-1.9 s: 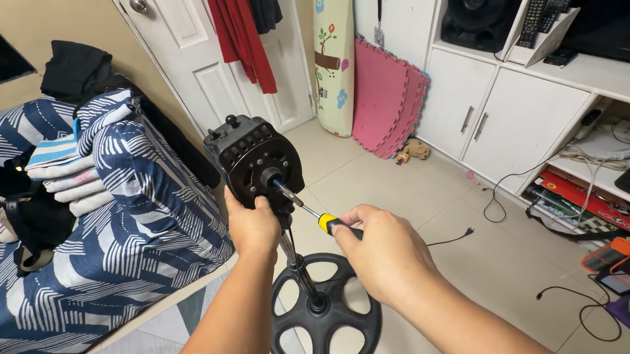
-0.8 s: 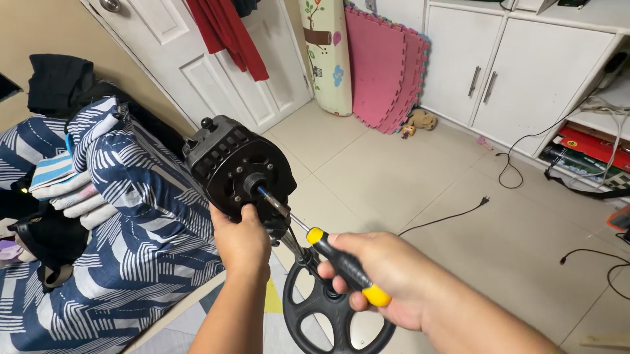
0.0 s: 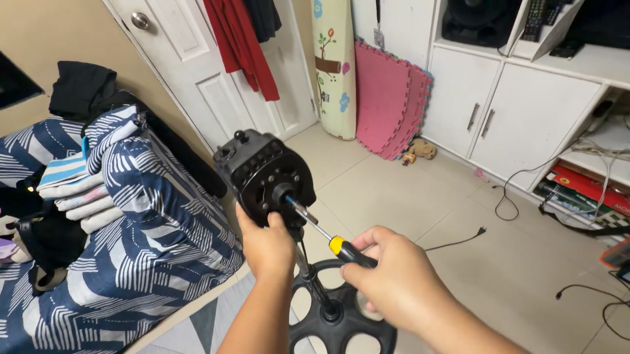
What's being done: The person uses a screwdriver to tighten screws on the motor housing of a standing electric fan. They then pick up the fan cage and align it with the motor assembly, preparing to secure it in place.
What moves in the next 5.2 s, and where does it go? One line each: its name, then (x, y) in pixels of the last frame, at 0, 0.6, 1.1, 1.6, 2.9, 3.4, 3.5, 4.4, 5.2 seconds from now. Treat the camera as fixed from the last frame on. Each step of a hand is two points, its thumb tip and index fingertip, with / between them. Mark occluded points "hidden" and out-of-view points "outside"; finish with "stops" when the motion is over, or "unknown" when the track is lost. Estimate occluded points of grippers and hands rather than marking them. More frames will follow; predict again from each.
left hand: (274, 215)/(238, 199) (268, 214)/(250, 198) stops
right hand: (344, 267)/(353, 251) (345, 254)/(351, 250) (351, 228)/(348, 247) (345, 228)/(339, 251) (341, 241)/(344, 263) (343, 251)/(347, 264) (345, 240)/(339, 262) (341, 239)/(343, 253) (336, 244)/(339, 268)

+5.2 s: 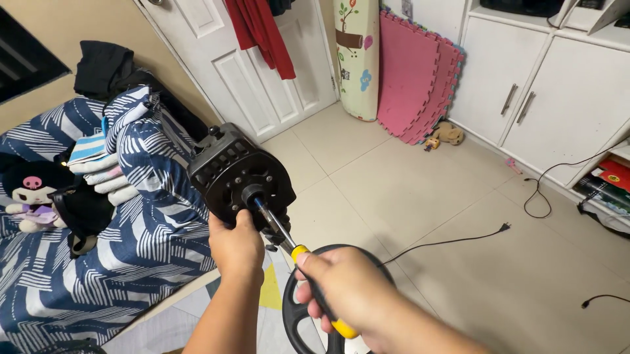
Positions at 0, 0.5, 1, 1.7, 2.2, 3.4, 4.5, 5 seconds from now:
black and yellow screwdriver: (300, 256) (312, 254) (305, 251) (304, 251) (307, 251) (324, 220) outside outside
left hand: (244, 211)/(224, 199) (247, 212)/(225, 197) (246, 215)/(225, 199) (242, 215)/(222, 201) (245, 214)/(229, 201) (238, 259)/(220, 249) outside outside
right hand: (303, 258)/(305, 284) (307, 263)/(326, 268) (308, 234)/(299, 261) (311, 246)/(301, 264) (291, 257)/(302, 272) (299, 221)/(310, 240) outside outside

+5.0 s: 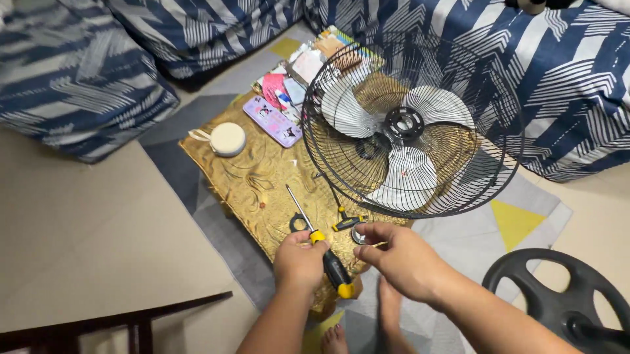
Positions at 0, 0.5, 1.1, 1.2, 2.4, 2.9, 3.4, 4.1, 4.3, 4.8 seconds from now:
black wire rear fan cage: (408, 126) (408, 126) (387, 128) (389, 127) (393, 155) (393, 155) (384, 143) (443, 114) (472, 114) (572, 118)
black plastic ring nut: (298, 223) (298, 223) (291, 217) (293, 216) (473, 130) (487, 131) (497, 123) outside outside outside
left hand: (327, 242)/(311, 234) (324, 236)/(309, 230) (288, 231)/(282, 208) (280, 235)/(286, 206) (369, 151)/(342, 122) (321, 180)/(294, 171) (311, 179)/(305, 170) (331, 143)/(326, 122) (348, 120)/(345, 97) (398, 54)/(408, 27)
right hand: (359, 252)/(359, 230) (350, 224)/(349, 221) (345, 194)/(342, 195) (343, 188)/(340, 189) (452, 149)/(457, 153) (473, 145)/(480, 154) (483, 126)/(486, 135) outside outside outside

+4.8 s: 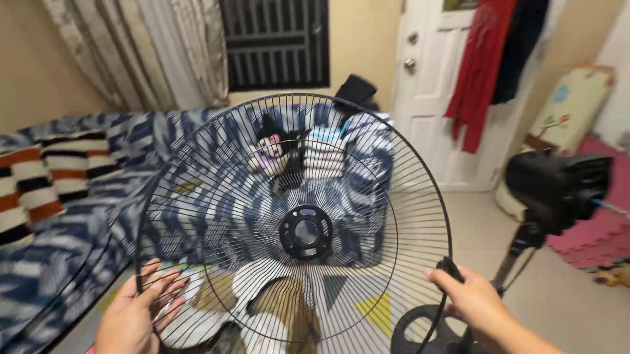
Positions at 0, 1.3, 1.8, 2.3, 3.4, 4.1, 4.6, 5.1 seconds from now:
black wire rear fan cage: (304, 232) (573, 211) (570, 215) (559, 208) (551, 202) stops
black plastic ring nut: (449, 272) outside outside outside (627, 295) (622, 297) (623, 294) (623, 291)
left hand: (156, 282)/(159, 264) (456, 175)/(452, 155) (463, 179)/(456, 162) (459, 175)/(453, 157) (453, 180)/(447, 160) (467, 167)/(461, 150) (483, 149)/(475, 149) (470, 165)/(473, 152)
right hand: (430, 272)/(433, 276) outside outside (625, 305)/(616, 313) (615, 288)/(607, 298) (612, 287)/(603, 301) (612, 284)/(601, 297) (612, 283)/(599, 291)

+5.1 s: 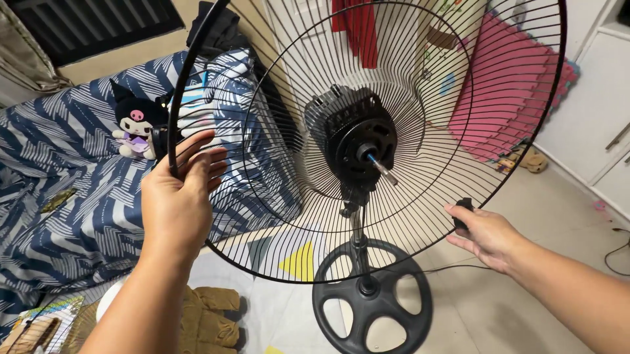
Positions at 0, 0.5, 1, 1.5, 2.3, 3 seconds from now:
black plastic ring nut: (463, 213) (454, 224) (455, 221) (401, 187) (370, 165) (371, 160)
left hand: (207, 155)/(213, 133) (207, 139)/(217, 120) (208, 140)/(215, 124) (200, 145)/(207, 125) (203, 154)/(210, 133) (205, 155)/(210, 134)
right hand: (450, 210)/(448, 215) (442, 220)/(441, 226) (441, 219)/(440, 222) (376, 200)/(404, 172) (354, 175)/(370, 176) (351, 158)/(368, 162)

